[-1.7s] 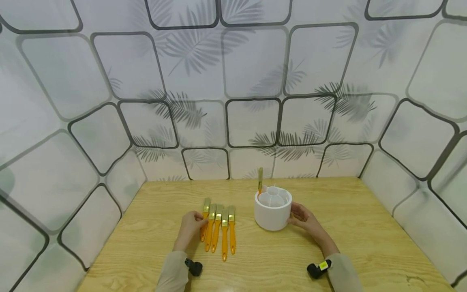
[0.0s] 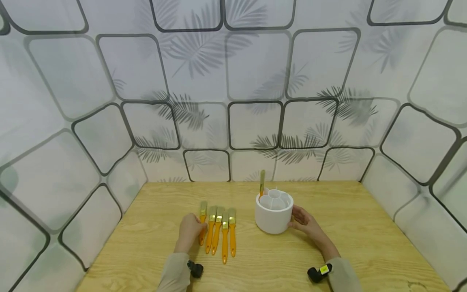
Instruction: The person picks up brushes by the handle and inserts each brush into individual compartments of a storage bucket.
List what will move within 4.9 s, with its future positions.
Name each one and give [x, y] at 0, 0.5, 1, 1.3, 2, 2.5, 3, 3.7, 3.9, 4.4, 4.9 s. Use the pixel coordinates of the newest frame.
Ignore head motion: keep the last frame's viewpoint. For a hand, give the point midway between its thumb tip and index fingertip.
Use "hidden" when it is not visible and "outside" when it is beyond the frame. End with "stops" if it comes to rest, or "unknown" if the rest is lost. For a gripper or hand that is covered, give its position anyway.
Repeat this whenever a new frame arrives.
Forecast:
orange-handled paintbrush: [203, 221] [201, 221] [201, 220] [201, 218] [203, 213] [204, 210] [206, 209] [210, 208] [211, 208] [215, 206] [217, 205]
left hand: [202, 227] [202, 226] [201, 222] [200, 219] [203, 214] [204, 212] [207, 211] [211, 210] [212, 210] [215, 209] [218, 208]

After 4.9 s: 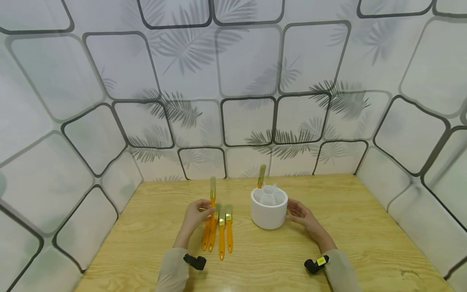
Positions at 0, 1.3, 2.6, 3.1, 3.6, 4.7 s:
orange-handled paintbrush: [213, 203] [223, 197] [233, 190] [237, 187] [239, 184] [243, 179]
left hand: [214, 206] [224, 201] [234, 193] [238, 190] [240, 188] [243, 183]

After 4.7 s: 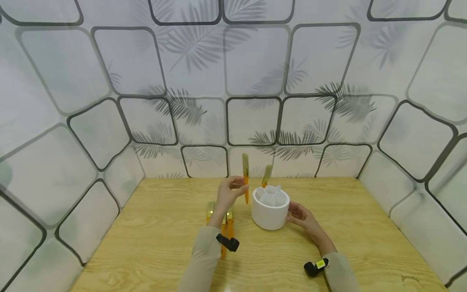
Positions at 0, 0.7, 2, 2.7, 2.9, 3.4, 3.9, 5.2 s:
orange-handled paintbrush: [246, 178] [247, 175] [256, 173] [259, 177] [260, 178] [262, 188] [258, 185] [258, 185]
left hand: [246, 183] [248, 179] [256, 176] [259, 181] [259, 182] [259, 183] [254, 184] [245, 189]

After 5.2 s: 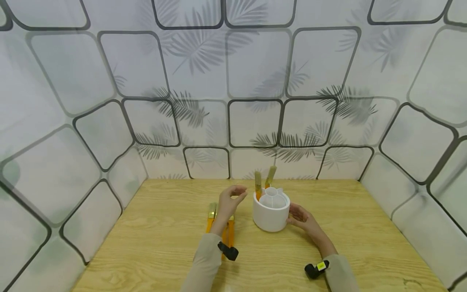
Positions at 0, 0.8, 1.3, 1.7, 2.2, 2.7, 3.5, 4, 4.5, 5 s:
left hand: [246, 190] [236, 196] [232, 199] [232, 200] [228, 202] [224, 203] [219, 206] [216, 208] [215, 209] [213, 211]

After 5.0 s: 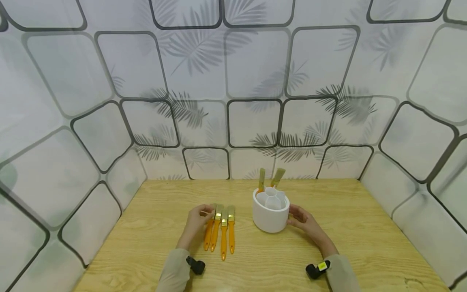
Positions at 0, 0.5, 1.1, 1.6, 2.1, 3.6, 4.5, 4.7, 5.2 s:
left hand: [213, 212] [212, 214] [210, 218] [210, 221] [210, 224] [210, 226] [208, 222] [208, 221] [209, 217]

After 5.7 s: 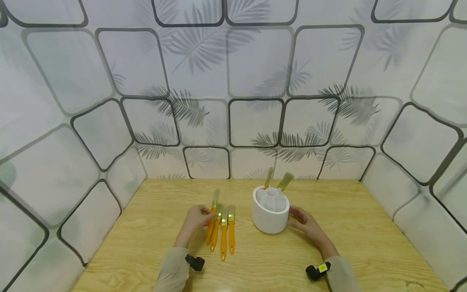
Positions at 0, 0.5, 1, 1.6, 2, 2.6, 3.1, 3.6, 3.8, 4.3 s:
orange-handled paintbrush: [212, 216] [216, 214] [218, 212] [222, 210] [225, 207] [228, 204] [231, 201] [233, 200] [234, 198] [238, 195]
left hand: [213, 215] [216, 213] [218, 211] [222, 209] [225, 207] [228, 205] [231, 203] [233, 201] [235, 200] [239, 196]

